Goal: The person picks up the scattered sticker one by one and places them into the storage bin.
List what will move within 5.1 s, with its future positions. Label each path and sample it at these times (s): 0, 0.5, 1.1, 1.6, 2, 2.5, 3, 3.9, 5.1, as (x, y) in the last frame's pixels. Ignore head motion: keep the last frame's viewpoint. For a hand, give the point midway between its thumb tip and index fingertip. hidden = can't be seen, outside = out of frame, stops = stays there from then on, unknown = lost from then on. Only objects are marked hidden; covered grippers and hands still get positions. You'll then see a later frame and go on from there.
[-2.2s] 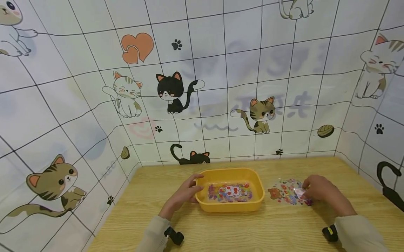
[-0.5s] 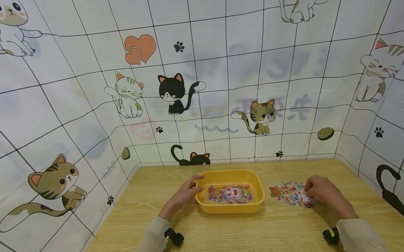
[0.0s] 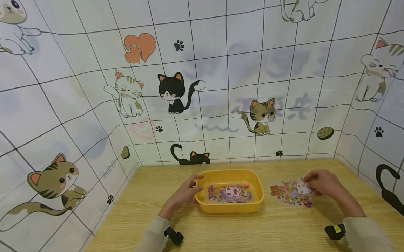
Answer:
clear sticker sheet with brown bear and white bunny: (290, 188) (291, 183) (290, 179) (285, 171) (278, 171) (260, 172) (242, 177) (222, 184) (225, 190)
right hand: (309, 182) (310, 177) (310, 172) (306, 166) (298, 165) (278, 166) (256, 170) (231, 173) (245, 177)

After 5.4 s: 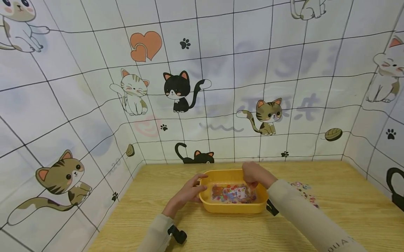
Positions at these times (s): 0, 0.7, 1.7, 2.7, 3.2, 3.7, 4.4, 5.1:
clear sticker sheet with small pink and purple stickers: (304, 193) (304, 193) (304, 193) (304, 193) (304, 193) (301, 194) (297, 195) (296, 196)
right hand: (252, 183) (251, 186) (253, 176) (298, 181) (308, 188) unknown

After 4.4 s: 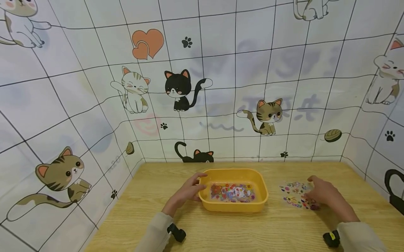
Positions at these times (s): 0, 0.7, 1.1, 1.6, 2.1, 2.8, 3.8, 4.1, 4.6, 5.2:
clear sticker sheet with small pink and purple stickers: (299, 194) (298, 193) (297, 191) (298, 188) (298, 183) (294, 177) (279, 173) (265, 175) (243, 178) (232, 188)
right hand: (310, 188) (305, 192) (307, 188) (309, 182) (307, 178) (302, 171) (286, 167) (270, 169) (249, 173) (235, 174)

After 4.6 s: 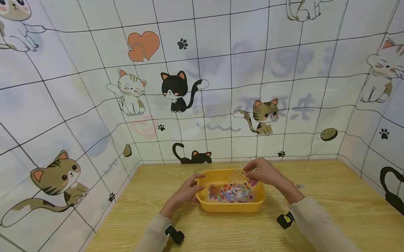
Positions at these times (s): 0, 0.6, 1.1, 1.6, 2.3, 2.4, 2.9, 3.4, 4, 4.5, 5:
clear sticker sheet with small pink and purple stickers: (241, 178) (229, 188) (230, 191) stops
right hand: (247, 173) (233, 175) (242, 184) (243, 184) (239, 187) (239, 188) (241, 189) (242, 187) (243, 186) (260, 180) (286, 182)

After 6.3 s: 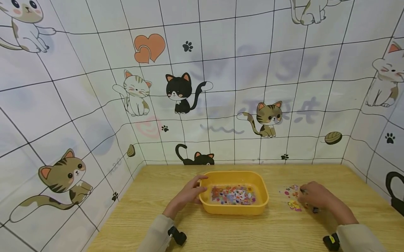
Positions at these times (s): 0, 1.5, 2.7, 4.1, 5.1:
clear sticker sheet with yellow and blue stickers: (297, 198) hidden (298, 186) (259, 177) (236, 191)

